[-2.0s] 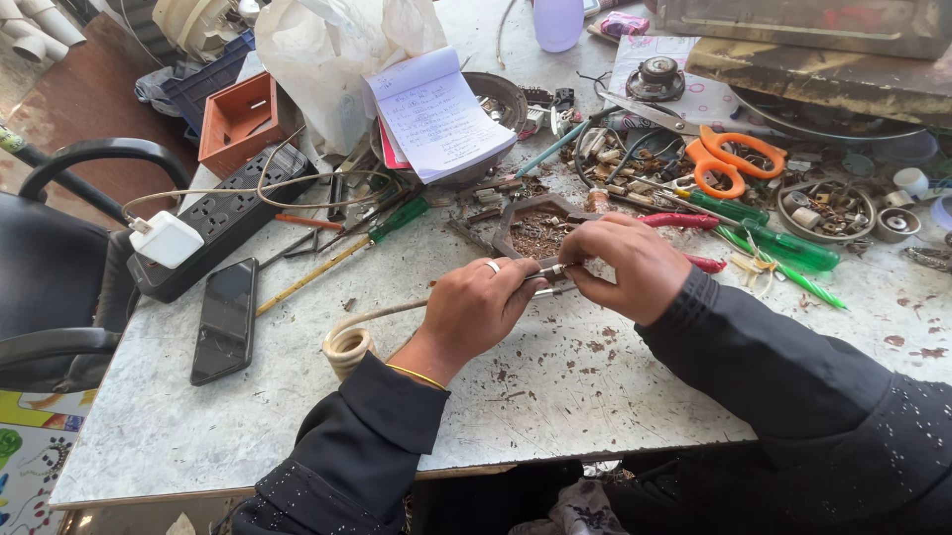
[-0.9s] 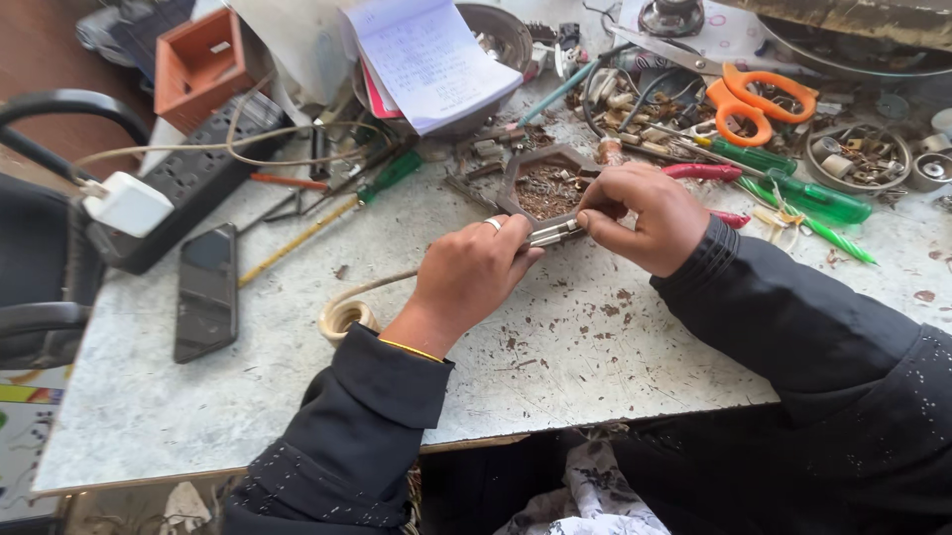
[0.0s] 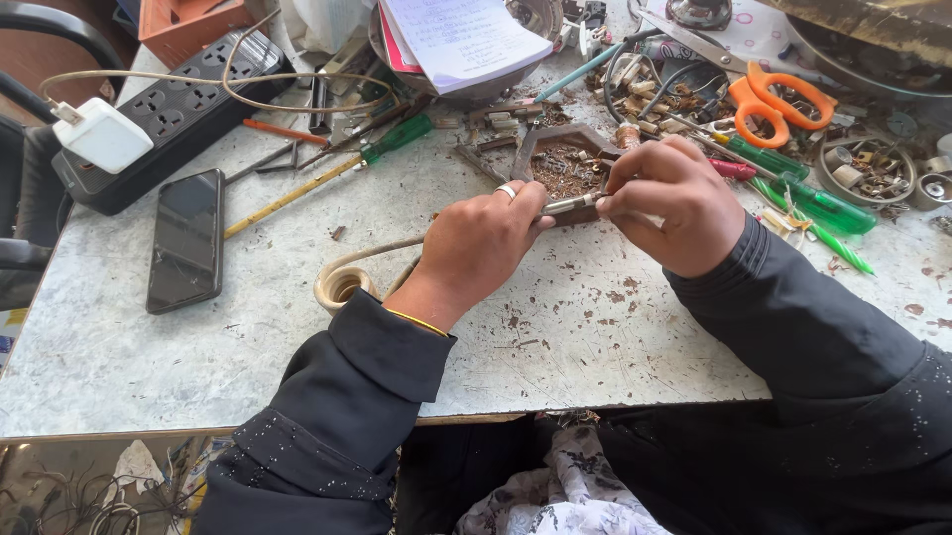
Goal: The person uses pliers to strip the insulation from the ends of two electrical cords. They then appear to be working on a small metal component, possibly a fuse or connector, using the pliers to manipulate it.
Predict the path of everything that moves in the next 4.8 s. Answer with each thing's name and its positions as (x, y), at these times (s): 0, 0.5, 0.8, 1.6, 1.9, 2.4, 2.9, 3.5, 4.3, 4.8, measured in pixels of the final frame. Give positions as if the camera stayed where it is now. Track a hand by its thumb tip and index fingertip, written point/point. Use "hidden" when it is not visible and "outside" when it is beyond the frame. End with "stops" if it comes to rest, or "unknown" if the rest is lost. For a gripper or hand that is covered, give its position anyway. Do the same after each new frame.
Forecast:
coiled metal heating element: (419, 241) (422, 242) (432, 245) (427, 234) (408, 228) (375, 228) (395, 232) (393, 234) (397, 233) (403, 229)
red-handled pliers: (727, 169) (727, 169) (727, 169) (678, 175) (695, 137) (616, 223) (597, 226) (608, 217) (601, 217) (620, 202)
left hand: (552, 219)/(527, 205) (560, 223)/(531, 202) (579, 240)/(548, 225) (563, 214)/(539, 190) (533, 191)/(515, 178) (474, 161)/(480, 148) (495, 185)/(523, 149) (493, 179)/(512, 139) (503, 178)/(509, 137) (518, 175)/(514, 154)
right hand: (610, 217)/(605, 212) (608, 213)/(618, 167) (619, 193)/(611, 169) (698, 177)/(685, 159) (716, 139)/(707, 122) (610, 237)/(597, 226) (631, 202)/(580, 227) (674, 173)/(581, 224) (622, 243)/(582, 196) (619, 230)/(609, 180)

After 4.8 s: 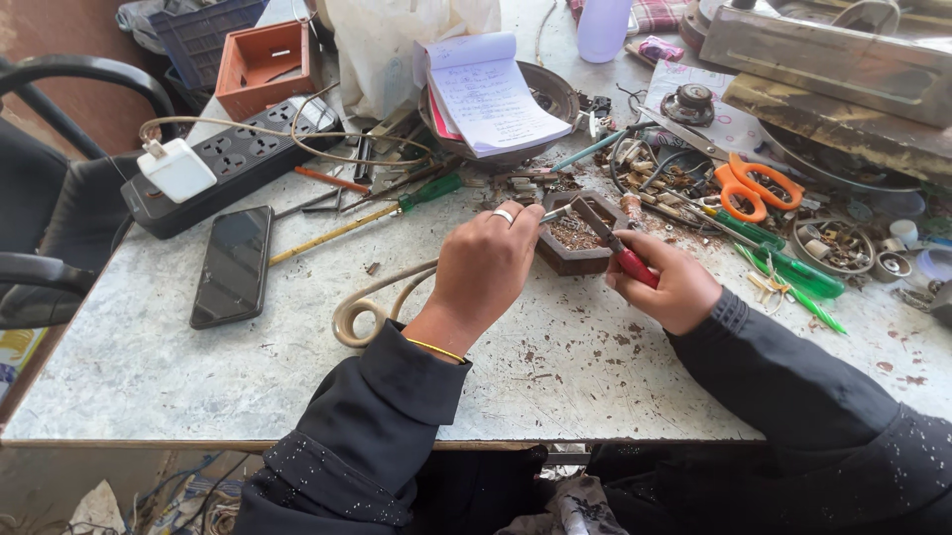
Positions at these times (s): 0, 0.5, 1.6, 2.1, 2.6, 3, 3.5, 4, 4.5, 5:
coiled metal heating element: (431, 267) (417, 259) (417, 293) (451, 294) (474, 292) (473, 252) (426, 258) (414, 262) (416, 266) (426, 262)
red-handled pliers: (625, 256) (638, 248) (671, 227) (690, 221) (690, 221) (690, 221) (665, 236) (663, 219) (628, 261) (642, 268)
left hand: (537, 228)/(534, 210) (534, 243)/(544, 215) (551, 252)/(543, 234) (581, 283)/(577, 266) (585, 320)/(582, 249) (543, 252)/(546, 236) (542, 242)/(515, 236) (521, 228)/(496, 223) (519, 234)/(500, 230) (528, 239)/(507, 233)
right hand: (619, 283)/(609, 240) (640, 261)/(630, 228) (652, 238)/(674, 211) (598, 273)/(602, 263) (604, 255)/(611, 263) (641, 226)/(629, 243) (694, 241)/(681, 231) (678, 223)/(683, 206) (623, 263)/(614, 254) (624, 283)/(616, 272)

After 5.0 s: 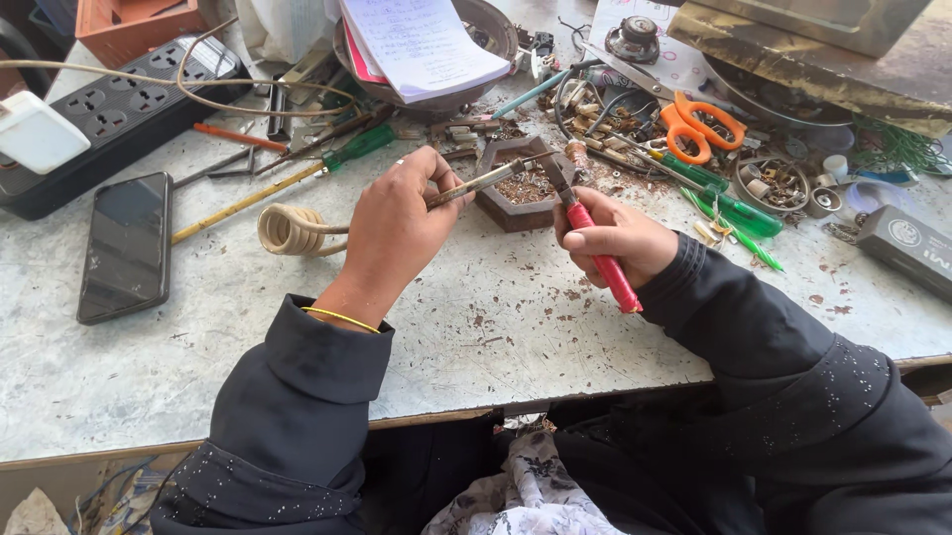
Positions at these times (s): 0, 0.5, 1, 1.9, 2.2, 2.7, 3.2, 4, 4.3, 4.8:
coiled metal heating element: (351, 229) (349, 228) (361, 232) (373, 263) (388, 240) (388, 233) (395, 229) (408, 218) (403, 217) (387, 239)
red-handled pliers: (583, 226) (590, 222) (601, 210) (644, 214) (634, 199) (638, 188) (653, 191) (664, 185) (663, 186) (656, 188)
left hand: (466, 196)/(442, 190) (488, 196)/(450, 185) (491, 183)/(473, 176) (508, 211)/(523, 199) (527, 226)/(537, 158) (501, 190)/(548, 169) (505, 198)/(517, 140) (481, 193)/(546, 153) (480, 194)/(527, 145) (505, 212)/(523, 166)
right hand: (571, 238)/(564, 227) (575, 243)/(554, 226) (561, 222)/(568, 199) (587, 228)/(581, 193) (561, 215)/(571, 207) (557, 214)/(566, 208) (559, 214)/(569, 209) (561, 209)/(568, 207) (557, 211)/(568, 208) (564, 207)/(577, 194)

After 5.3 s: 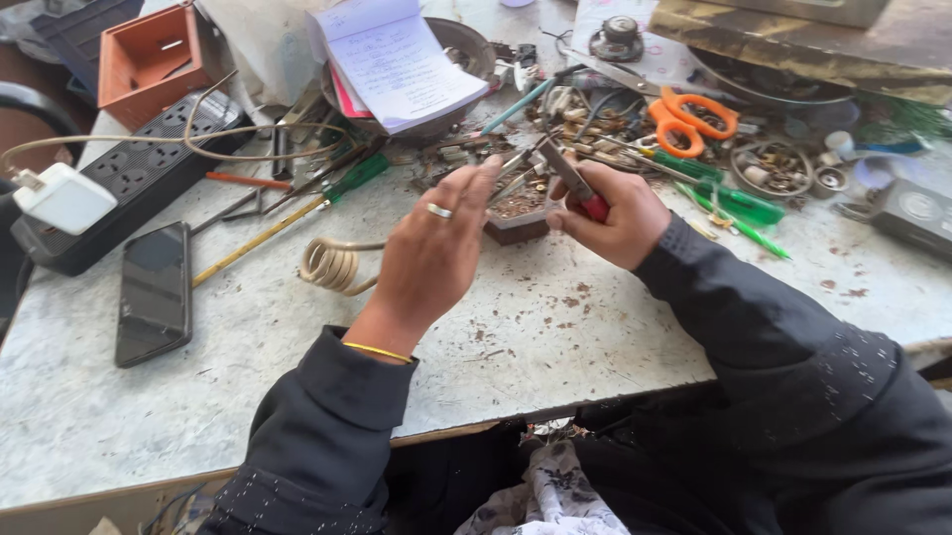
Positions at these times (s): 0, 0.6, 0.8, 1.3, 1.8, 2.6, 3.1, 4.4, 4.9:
coiled metal heating element: (382, 247) (369, 253) (362, 252) (364, 237) (359, 248) (386, 246) (381, 250) (354, 239) (393, 234)
red-handled pliers: (585, 195) (573, 209) (569, 203) (578, 196) (568, 193) (584, 193) (597, 195) (575, 149) (700, 154)
left hand: (482, 213)/(497, 152) (462, 205)/(491, 158) (473, 194)/(452, 133) (505, 161)/(490, 148) (493, 174)/(471, 165) (507, 160)/(482, 173) (520, 196)/(507, 229) (475, 188)/(469, 172) (510, 186)/(505, 168)
right hand: (554, 221)/(562, 193) (603, 210)/(554, 178) (592, 212)/(547, 179) (572, 192)/(547, 180) (578, 194)/(552, 203) (583, 236)/(555, 204) (601, 216)/(582, 178) (606, 182)/(599, 123) (761, 58)/(715, 47)

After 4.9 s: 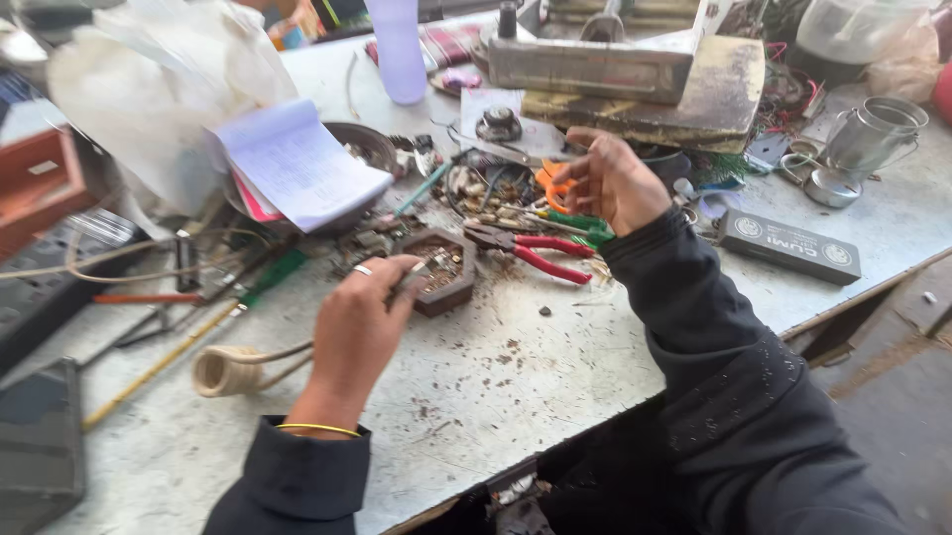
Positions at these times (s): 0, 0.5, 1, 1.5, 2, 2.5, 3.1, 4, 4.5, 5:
left hand: (421, 279)/(414, 262) (432, 284)/(427, 264) (424, 278)/(403, 268) (419, 280)/(403, 269) (415, 268)/(416, 265) (404, 262)/(383, 273) (431, 282)/(418, 253) (403, 285)/(394, 263) (408, 287)/(398, 264) (419, 286)/(413, 271)
right hand: (603, 149)/(567, 140) (462, 260)/(453, 253) (460, 282)/(453, 271) (434, 272)/(447, 277) (440, 281)/(437, 264) (440, 276)/(441, 247) (451, 275)/(448, 258) (496, 193)/(478, 191) (455, 272)/(440, 260) (453, 275)/(445, 264)

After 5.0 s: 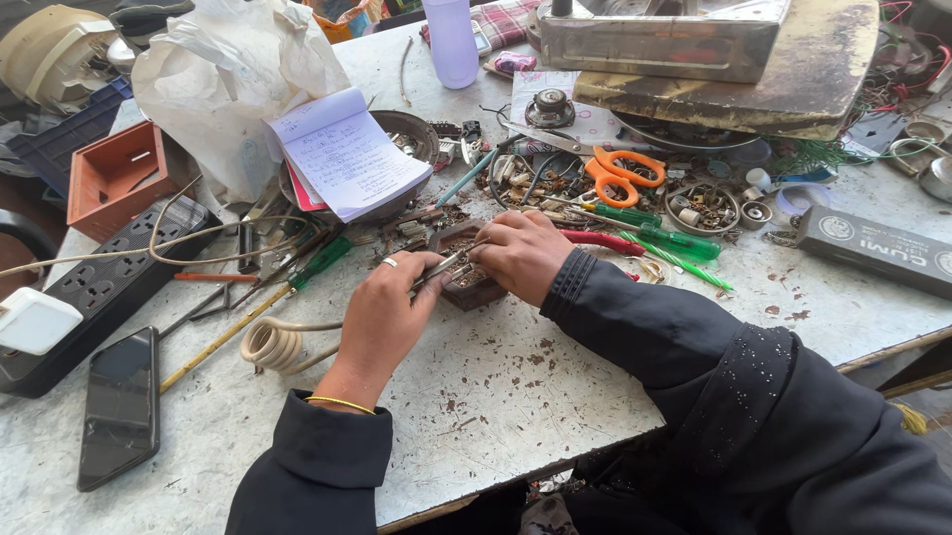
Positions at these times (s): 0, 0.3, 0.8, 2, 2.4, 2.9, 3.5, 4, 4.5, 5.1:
coiled metal heating element: (342, 327) (338, 321) (340, 275) (338, 326) (336, 339) (327, 348) (317, 342) (313, 340) (306, 327) (302, 330)
red-handled pliers: (588, 239) (588, 239) (588, 239) (588, 239) (588, 239) (555, 256) (553, 206) (525, 201) (504, 237) (504, 240)
left hand: (443, 280)/(437, 264) (428, 272)/(427, 270) (428, 277)/(426, 240) (436, 275)/(431, 261) (438, 276)/(430, 266) (432, 283)/(417, 280) (414, 259)/(401, 259) (401, 252)/(389, 247) (399, 265)/(384, 261) (385, 265)/(381, 250)
right hand: (483, 268)/(476, 257) (479, 269)/(481, 256) (478, 250)/(487, 249) (489, 246)/(473, 227) (485, 236)/(471, 213) (574, 245)/(564, 240) (580, 203)/(563, 195) (515, 214)/(512, 203) (501, 234)/(495, 254) (509, 258)/(497, 253)

